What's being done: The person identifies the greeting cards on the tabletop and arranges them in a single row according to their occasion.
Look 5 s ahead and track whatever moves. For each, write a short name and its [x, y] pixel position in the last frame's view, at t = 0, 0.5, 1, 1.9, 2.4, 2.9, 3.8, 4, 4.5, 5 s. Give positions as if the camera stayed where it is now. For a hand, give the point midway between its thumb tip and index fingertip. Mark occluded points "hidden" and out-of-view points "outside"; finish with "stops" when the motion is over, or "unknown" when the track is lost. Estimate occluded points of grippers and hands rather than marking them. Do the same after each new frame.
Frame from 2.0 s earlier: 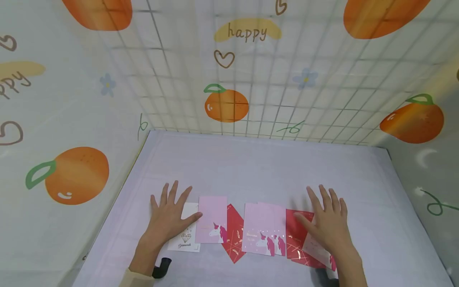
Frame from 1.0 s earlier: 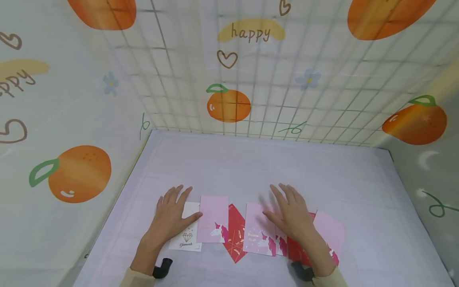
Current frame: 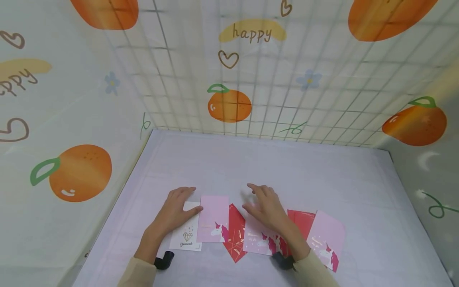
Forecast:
right hand: [244, 197] [234, 196] [227, 199] [226, 202] [226, 202] [226, 201] stops

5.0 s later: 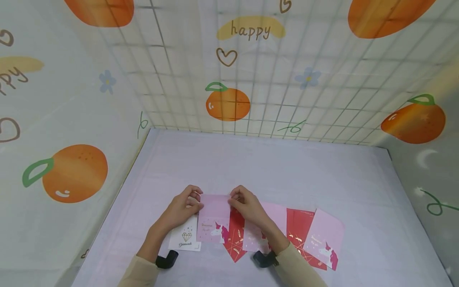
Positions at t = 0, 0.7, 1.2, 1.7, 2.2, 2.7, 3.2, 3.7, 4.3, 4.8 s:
pink unicorn greeting card: [214, 218] [218, 213] [221, 208] [221, 207] [220, 202] [217, 195] [216, 191] [215, 187] [209, 181] [201, 174]
left hand: [202, 199] [205, 202] [205, 212] [205, 214] [204, 211] [202, 206] [201, 203] [199, 197] [194, 190] [186, 183]
right hand: [228, 199] [234, 193] [238, 190] [239, 190] [236, 191] [231, 199] [230, 202] [229, 198] [223, 190] [213, 183]

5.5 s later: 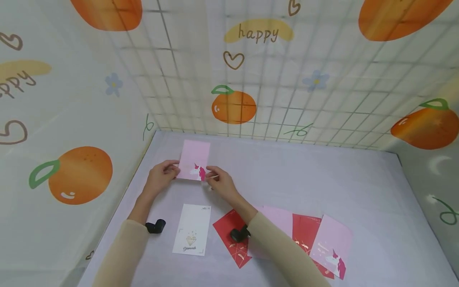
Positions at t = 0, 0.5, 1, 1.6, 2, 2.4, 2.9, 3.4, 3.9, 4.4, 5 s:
left hand: [178, 166] [174, 160] [172, 160] [173, 162] [174, 162] [174, 163] [185, 171] [196, 182] [205, 193] [212, 199] [217, 201]
right hand: [205, 173] [198, 168] [197, 169] [198, 169] [198, 168] [198, 168] [203, 176] [215, 189] [229, 200] [240, 210] [253, 212]

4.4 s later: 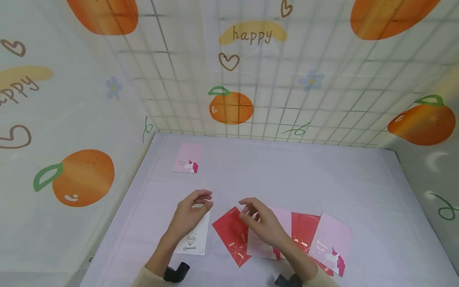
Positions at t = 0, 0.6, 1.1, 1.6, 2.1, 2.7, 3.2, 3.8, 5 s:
left hand: [211, 199] [216, 201] [220, 202] [231, 204] [240, 206] [249, 207] [252, 210] stops
right hand: [238, 209] [251, 212] [263, 210] [275, 210] [282, 211] [281, 213] [278, 213] stops

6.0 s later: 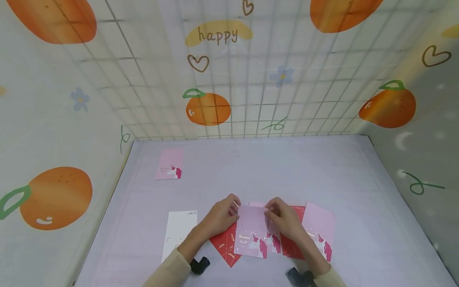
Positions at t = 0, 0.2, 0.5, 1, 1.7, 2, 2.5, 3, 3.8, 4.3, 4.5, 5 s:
pink unicorn greeting card: [251, 231] [251, 231] [252, 232] [252, 230] [253, 224] [253, 221] [252, 219] [248, 210] [243, 201] [239, 195] [235, 191] [221, 183]
left hand: [239, 211] [239, 211] [238, 211] [238, 211] [237, 223] [236, 231] [235, 229] [232, 221] [228, 212] [224, 205] [219, 201] [206, 193]
right hand: [263, 210] [264, 210] [264, 210] [265, 208] [267, 202] [267, 200] [266, 198] [262, 207] [257, 214] [252, 207] [248, 203] [234, 194]

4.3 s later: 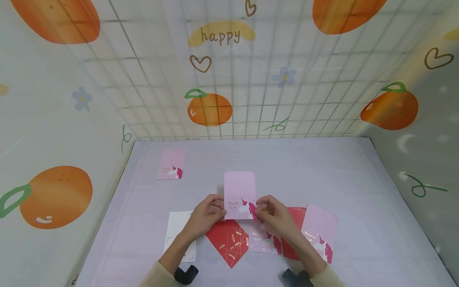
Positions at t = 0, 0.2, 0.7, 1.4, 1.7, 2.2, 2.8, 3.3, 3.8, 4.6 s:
pink unicorn greeting card: [240, 195] [236, 192] [222, 183] [206, 173] [201, 166] [196, 162] stops
left hand: [225, 205] [220, 201] [207, 193] [191, 181] [186, 174] [181, 168] [181, 169] [181, 170] [184, 172] [198, 189]
right hand: [253, 208] [249, 204] [235, 194] [218, 183] [212, 175] [206, 170] [206, 171] [206, 171] [209, 169] [227, 184]

